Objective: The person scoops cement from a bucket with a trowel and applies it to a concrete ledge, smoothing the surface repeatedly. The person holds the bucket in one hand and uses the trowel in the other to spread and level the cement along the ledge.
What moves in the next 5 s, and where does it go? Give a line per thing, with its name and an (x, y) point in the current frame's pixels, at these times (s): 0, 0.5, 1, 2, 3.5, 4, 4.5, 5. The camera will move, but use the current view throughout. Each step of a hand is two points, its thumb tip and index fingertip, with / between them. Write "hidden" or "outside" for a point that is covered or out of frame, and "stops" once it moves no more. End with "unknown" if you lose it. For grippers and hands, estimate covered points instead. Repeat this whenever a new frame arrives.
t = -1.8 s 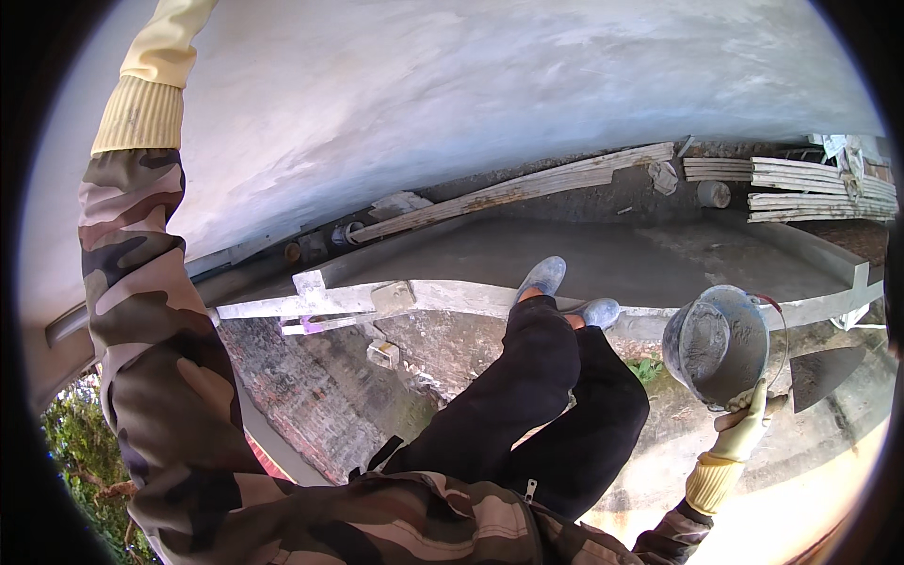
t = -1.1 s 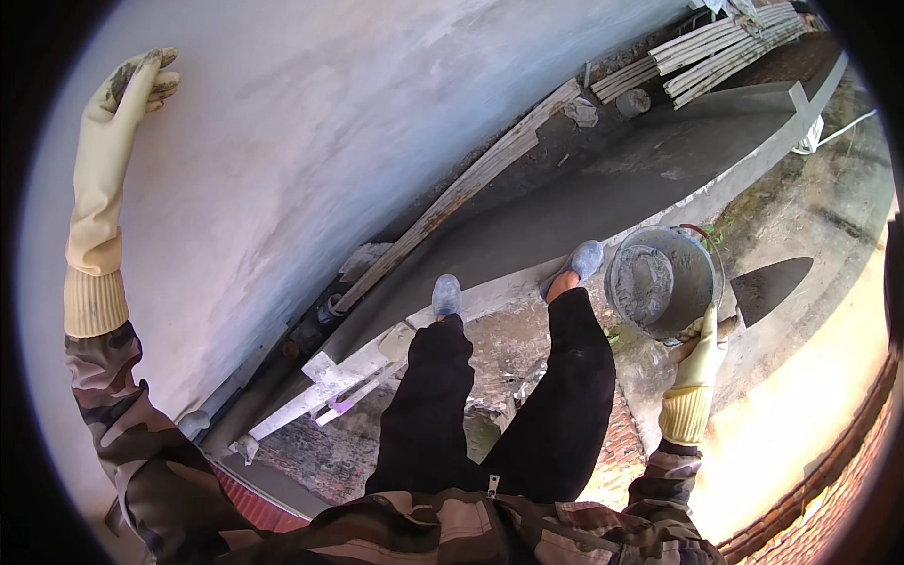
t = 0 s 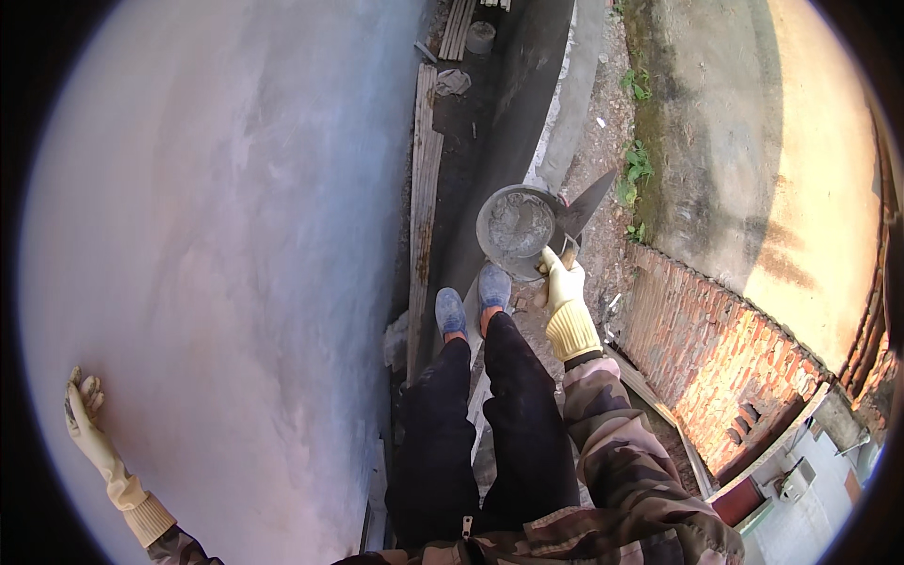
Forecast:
gray cement bucket with red handle grip: (523, 232) (535, 232) (536, 241) (536, 241) (470, 249) (417, 240) (438, 235) (448, 239)
pointed steel trowel with wooden handle: (578, 218) (515, 208) (501, 158) (538, 236) (598, 269) (576, 224) (572, 187) (545, 190)
left hand: (69, 385)/(75, 366) (74, 374)/(74, 353) (526, 231)/(511, 184) (513, 211)/(506, 207) (439, 217)/(452, 224) (367, 209)/(382, 214) (389, 206)/(403, 208) (384, 194)/(399, 197)
right hand: (545, 247)/(545, 262) (512, 241)/(515, 248) (503, 192)/(501, 190) (553, 266)/(557, 251) (598, 292)/(592, 282) (557, 245)/(565, 241) (571, 212)/(581, 208) (544, 136)/(554, 134)

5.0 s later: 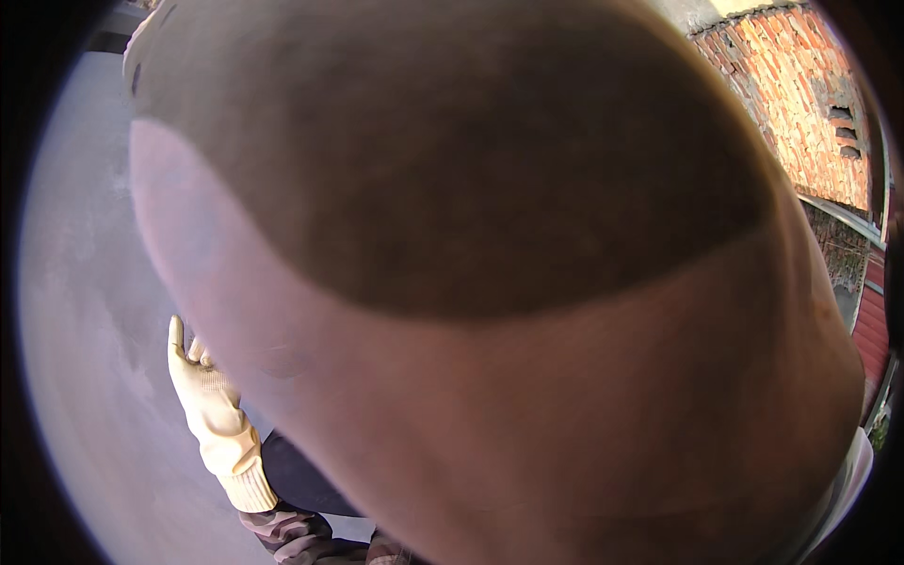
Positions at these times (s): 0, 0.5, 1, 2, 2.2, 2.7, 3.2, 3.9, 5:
gray cement bucket with red handle grip: (276, 284) (288, 274) (270, 291) (271, 264) (274, 267) (277, 281) (277, 278) (277, 295) (279, 291)
pointed steel trowel with wooden handle: (321, 101) (282, 152) (308, 242) (353, 251) (448, 177) (475, 116) (444, 90) (431, 94) (414, 71)
left hand: (176, 318)/(194, 303) (187, 295)/(209, 279) (224, 272)/(250, 264) (219, 273)/(240, 261) (209, 279)/(234, 265) (208, 291)/(230, 279) (209, 296)/(230, 284) (211, 311)/(231, 301) (215, 308)/(235, 299)
right hand: (198, 79)/(221, 61) (190, 109)/(210, 96) (358, 216)/(355, 205) (402, 246)/(407, 235) (487, 197)/(488, 193) (483, 166)/(496, 152) (468, 85)/(481, 97) (462, 89)/(479, 84) (434, 64)/(448, 68)

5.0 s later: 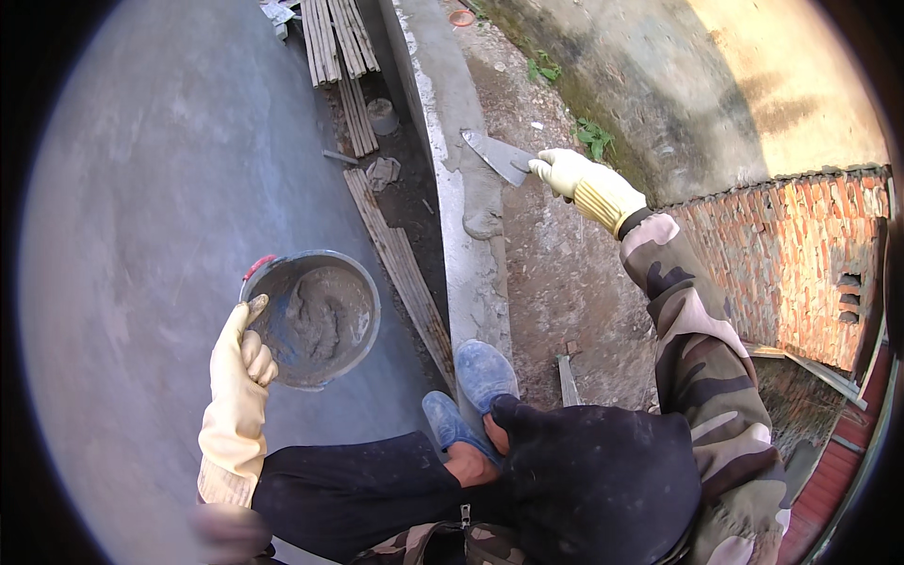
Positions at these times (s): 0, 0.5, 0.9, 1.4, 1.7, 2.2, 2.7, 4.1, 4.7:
pointed steel trowel with wooden handle: (508, 161) (510, 191) (496, 134) (517, 165) (511, 184) (513, 203) (519, 197) (506, 195) (521, 262)
left hand: (240, 302)/(262, 303) (241, 300)/(262, 302) (239, 300)/(261, 303) (235, 306)/(257, 307) (231, 310)/(252, 310) (229, 312)/(249, 313) (231, 310)/(252, 310) (229, 313)/(250, 313) (225, 317)/(247, 315)
right hand: (530, 165)/(538, 172) (536, 202)/(546, 200) (516, 145)/(530, 148) (543, 174)/(538, 190) (544, 191)/(526, 206) (539, 211)/(523, 227) (543, 203)/(536, 221) (532, 194)/(538, 194) (551, 266)/(563, 262)

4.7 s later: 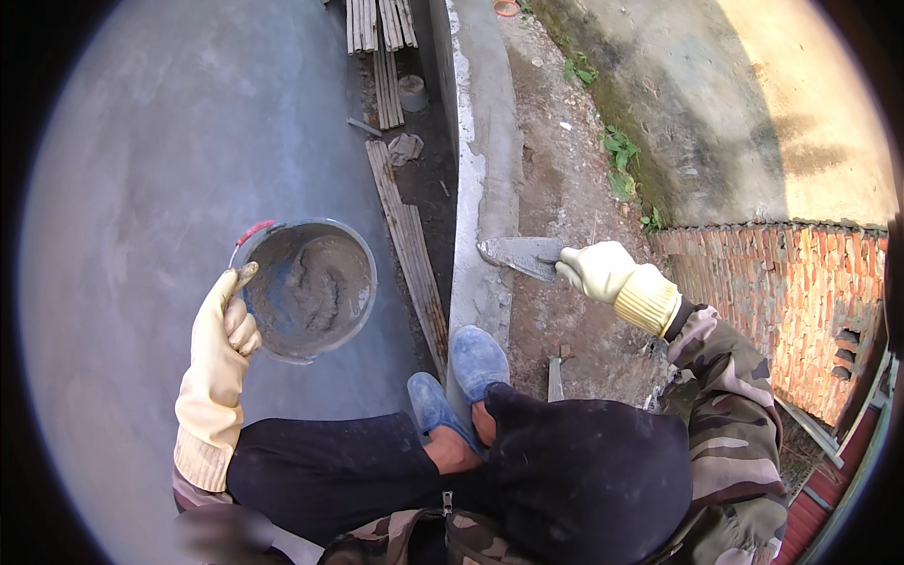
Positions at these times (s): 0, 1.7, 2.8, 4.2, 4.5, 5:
pointed steel trowel with wooden handle: (533, 257) (521, 198) (523, 162) (532, 171) (522, 125) (517, 149)
right hand: (562, 266)/(574, 264) (545, 201)/(548, 201) (542, 180)/(554, 183) (556, 190)/(563, 194) (546, 130)/(554, 132) (538, 155)/(543, 156)

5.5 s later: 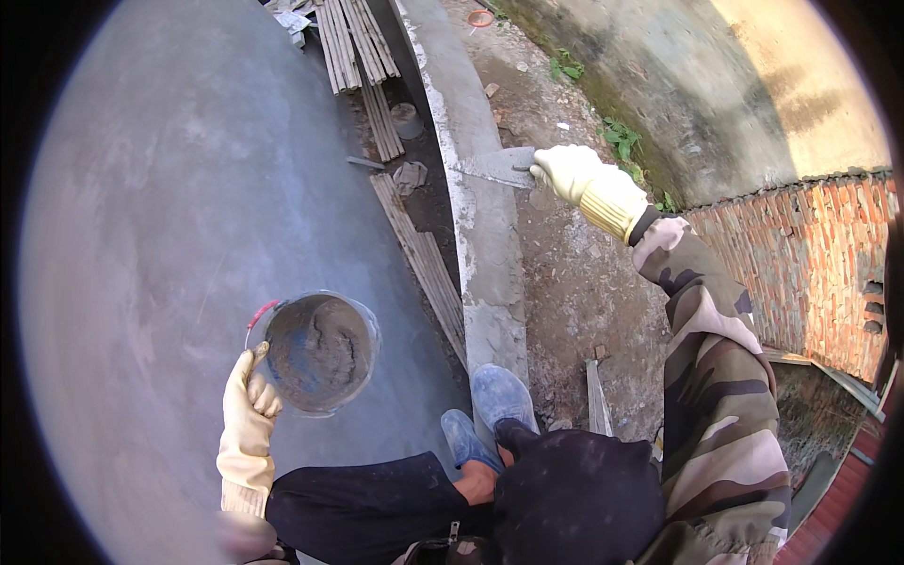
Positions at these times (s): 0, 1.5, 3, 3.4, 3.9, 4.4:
gray cement bucket with red handle grip: (318, 352) (320, 354) (297, 349) (315, 345) (325, 347) (331, 365)
pointed steel trowel with wooden handle: (508, 167) (503, 224) (539, 166) (523, 322) (510, 338) (488, 252)
left hand: (245, 351)/(262, 351) (243, 352)/(260, 348) (226, 339)/(240, 337) (234, 337)/(250, 335) (232, 335)/(258, 335) (221, 352)/(259, 346)
right hand: (534, 171)/(547, 170) (519, 240)/(531, 242) (560, 171)/(544, 184) (542, 317)/(527, 335) (526, 354)/(540, 351) (512, 261)/(526, 256)

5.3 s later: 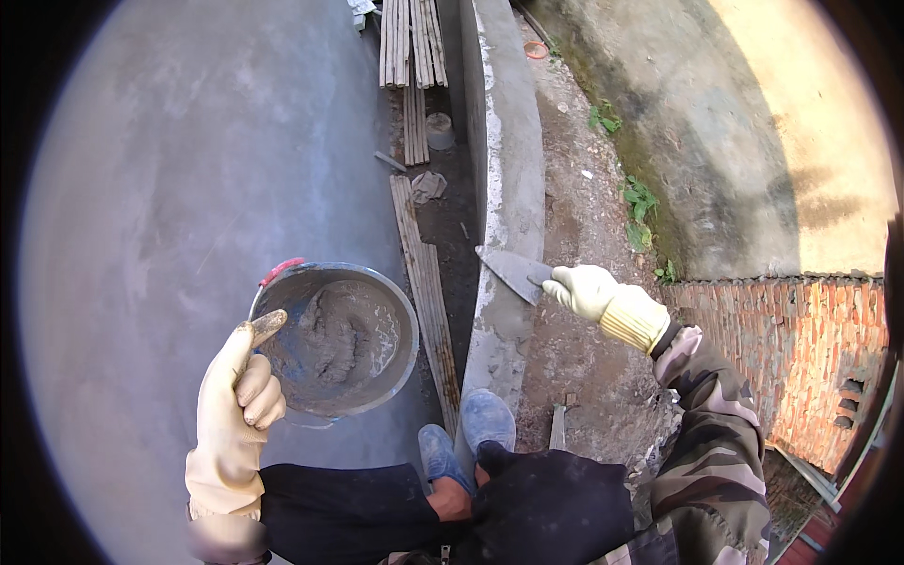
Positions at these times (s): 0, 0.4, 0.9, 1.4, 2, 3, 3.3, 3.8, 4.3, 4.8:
gray cement bucket with red handle grip: (336, 339) (337, 333) (345, 342) (427, 334) (486, 301) (512, 321) (513, 321) (493, 306) (474, 300) (358, 312)
pointed steel trowel with wooden handle: (524, 277) (561, 147) (553, 212) (563, 331) (529, 299) (516, 329) (507, 355) (538, 331) (617, 352) (567, 377)
left hand: (240, 324)/(277, 324) (234, 324)/(270, 323) (250, 321)/(292, 322) (393, 290)/(417, 297) (426, 256)/(441, 247) (446, 284)/(442, 272) (447, 283)/(447, 262) (416, 291)/(424, 265) (396, 308)/(399, 302) (293, 349)/(299, 337)
right hand: (547, 279)/(560, 279) (575, 162)/(578, 169) (572, 214)/(564, 230) (581, 345)/(575, 356) (559, 349)/(579, 337) (536, 366)/(549, 360) (534, 385)/(550, 377) (576, 359)/(579, 374) (627, 387)/(615, 393) (544, 417)/(555, 411)

